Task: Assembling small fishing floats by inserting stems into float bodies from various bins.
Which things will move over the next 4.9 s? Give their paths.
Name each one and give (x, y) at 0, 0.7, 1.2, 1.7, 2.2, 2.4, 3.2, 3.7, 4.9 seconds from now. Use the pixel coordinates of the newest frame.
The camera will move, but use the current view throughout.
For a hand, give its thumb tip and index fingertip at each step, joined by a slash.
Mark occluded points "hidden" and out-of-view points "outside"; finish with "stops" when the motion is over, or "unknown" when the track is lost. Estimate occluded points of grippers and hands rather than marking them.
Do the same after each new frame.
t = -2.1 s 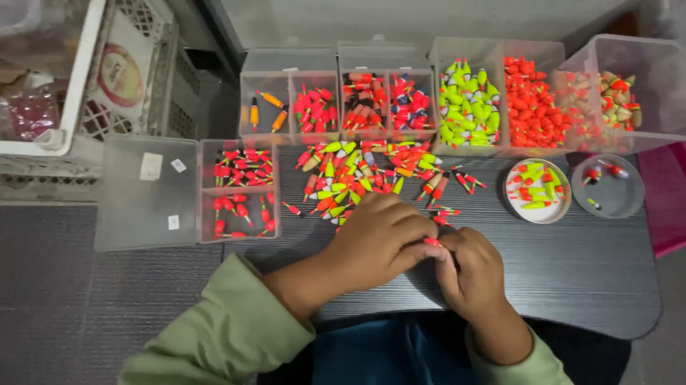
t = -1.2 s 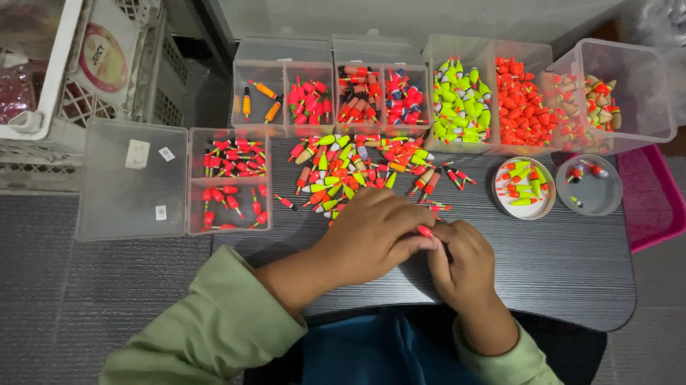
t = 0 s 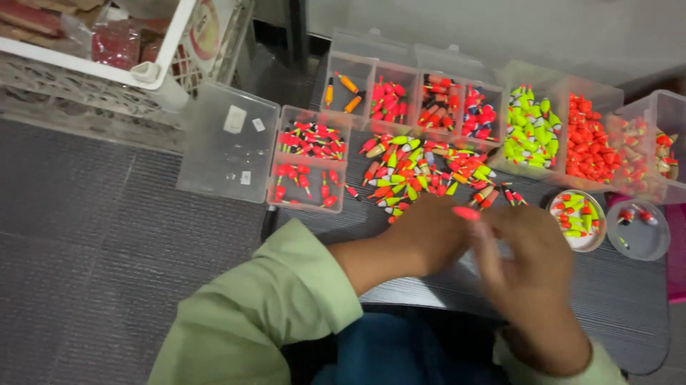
red oval float: (466, 213) (287, 204) stops
small red float with black tip: (353, 192) (355, 188) (471, 199) (474, 205) (476, 210) (479, 210) (479, 211) (475, 208) hidden
left hand: (468, 241)/(476, 226) (450, 222)/(450, 203) (463, 196)/(462, 199) (472, 202)/(469, 208) (479, 206)/(475, 212) (479, 207)/(477, 211) (478, 207)/(477, 211) (477, 204)/(473, 211) (399, 173)/(398, 164)
right hand: (474, 228)/(479, 215) (363, 193)/(371, 189) (468, 209)/(473, 196) (473, 212)/(478, 200) (471, 218)/(475, 208) (476, 217)/(477, 202) (478, 215)/(477, 205) (477, 215)/(473, 205) (454, 213)/(455, 202)

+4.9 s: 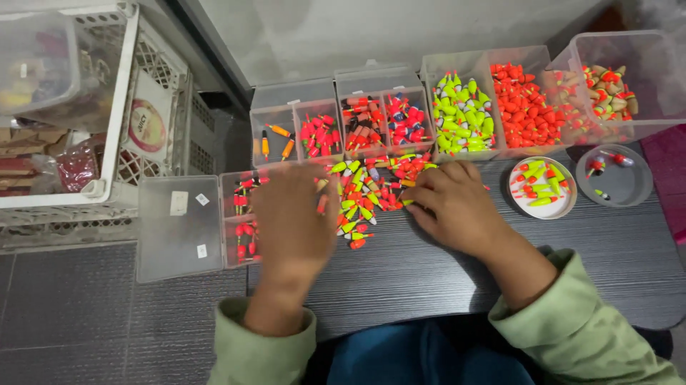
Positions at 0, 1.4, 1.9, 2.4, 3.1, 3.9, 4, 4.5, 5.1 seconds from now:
tan float with orange cap: hidden hidden hidden hidden hidden hidden hidden (430, 203) (419, 218)
left hand: (333, 191)/(328, 183) (391, 217)/(394, 208) (396, 217)/(397, 211) (395, 217)/(398, 209) (398, 214)/(401, 208) (389, 209)/(394, 197) (391, 210)/(394, 198) (409, 224)/(407, 203) (401, 222)/(405, 218)
right hand: (411, 207)/(409, 196) (412, 216)/(413, 195) (415, 213)/(413, 196) (418, 213)/(414, 196) (413, 212)/(412, 201) (456, 201)/(450, 192) (446, 203)/(446, 193) (426, 208)/(431, 194) (422, 223)/(425, 206)

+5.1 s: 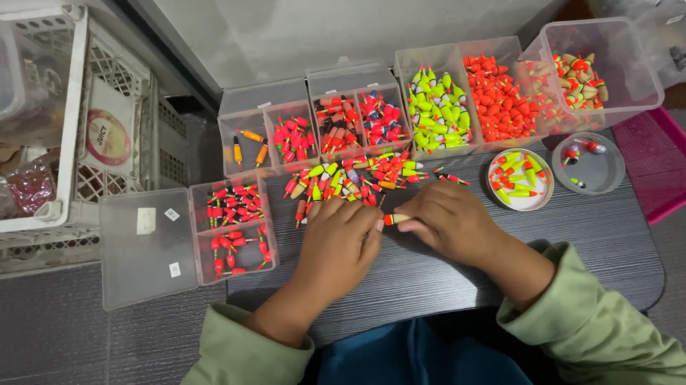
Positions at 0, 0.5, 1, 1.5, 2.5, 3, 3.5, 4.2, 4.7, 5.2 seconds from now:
tan float with orange cap: (396, 219) (395, 218) (398, 219) (396, 216) (413, 198) hidden hidden hidden hidden hidden
left hand: (378, 225)/(382, 220) (378, 222)/(381, 219) (381, 221)/(383, 218) (379, 218)/(382, 213) (384, 218)/(384, 199) (349, 203)/(349, 180) (349, 214)/(334, 182) (363, 214)/(354, 202) (376, 220)/(369, 208) (382, 220)/(374, 207)
right hand: (399, 224)/(401, 207) (401, 222)/(404, 209) (402, 226)/(403, 208) (403, 222)/(403, 204) (429, 191)/(435, 182) (596, 79)/(620, 63) (374, 204)/(373, 173) (366, 218)/(361, 205) (393, 211)/(382, 200) (394, 210)/(380, 195)

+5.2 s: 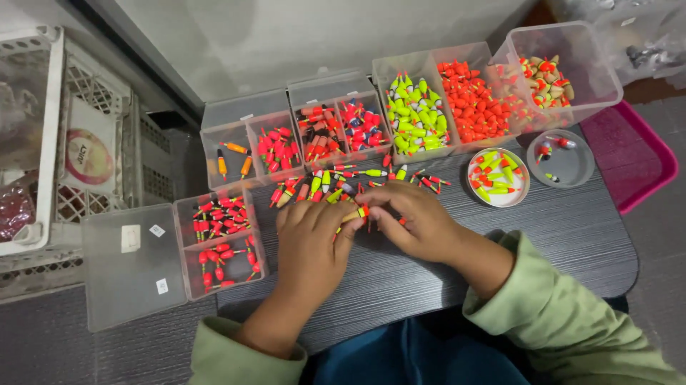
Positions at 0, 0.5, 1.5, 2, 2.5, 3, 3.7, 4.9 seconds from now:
tan float with orange cap and yellow band: hidden hidden hidden hidden (359, 206) (358, 204) (357, 203) (373, 221)
left hand: (363, 221)/(355, 209) (358, 219)/(358, 207) (353, 218)/(353, 202) (352, 219)/(353, 202) (341, 214)/(350, 191) (345, 222)/(348, 199) (338, 207)/(339, 200) (358, 225)/(358, 224)
right hand: (374, 210)/(360, 197) (375, 208)/(358, 190) (383, 207)/(362, 186) (388, 201)/(370, 182) (531, 95)/(559, 72) (360, 217)/(366, 205) (361, 207)/(361, 195) (375, 232)/(373, 207)

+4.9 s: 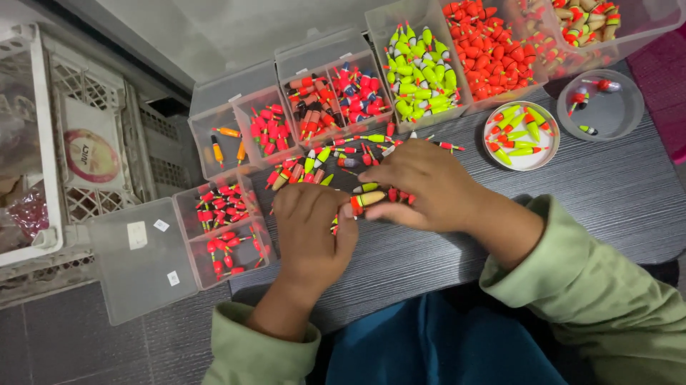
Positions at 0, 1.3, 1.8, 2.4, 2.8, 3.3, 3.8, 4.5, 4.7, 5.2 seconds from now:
tan float with orange cap and yellow band: (368, 199) (370, 193) (377, 179) hidden hidden hidden hidden hidden hidden hidden
tan float with orange cap and yellow band: hidden hidden hidden hidden hidden (352, 189) (351, 193) (391, 236) (383, 228) (387, 219)
left hand: (350, 205)/(353, 203) (350, 204)/(356, 203) (350, 198)/(352, 190) (286, 191)/(279, 169) (310, 179)/(306, 165) (364, 197)/(347, 172) (363, 200)/(351, 179) (398, 241)/(386, 225) (391, 238)/(381, 218) (380, 225)/(378, 215)
right hand: (370, 211)/(368, 183) (375, 204)/(371, 181) (390, 177)/(392, 161) (550, 23)/outside (448, 97)/(465, 81) (365, 189)/(368, 178) (365, 193)/(370, 189) (403, 230)/(398, 225) (402, 224)/(399, 219) (403, 218)/(401, 210)

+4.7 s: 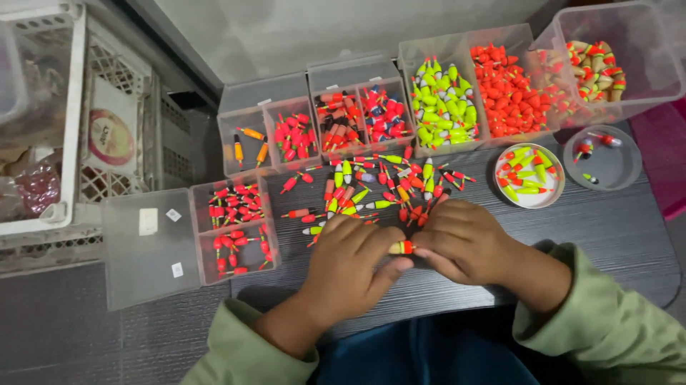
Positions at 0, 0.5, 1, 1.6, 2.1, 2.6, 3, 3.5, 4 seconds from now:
tan float with orange cap and yellow band: (400, 248) (403, 239) (407, 251) (408, 247) (404, 235) (629, 35) hidden hidden hidden
left hand: (409, 258)/(400, 238) (398, 245)/(397, 235) (414, 262)/(411, 239) (408, 254)/(411, 239) (403, 245)/(402, 228) (363, 204)/(356, 178) (371, 209)/(369, 190) (399, 233)/(389, 217) (401, 234)/(394, 216)
right hand: (417, 246)/(415, 241) (417, 241)/(417, 233) (426, 252)/(421, 247) (424, 249)/(419, 243) (423, 238)/(419, 233) (625, 73)/(632, 71) (448, 190)/(439, 180) (405, 231)/(400, 216) (412, 228)/(409, 220)

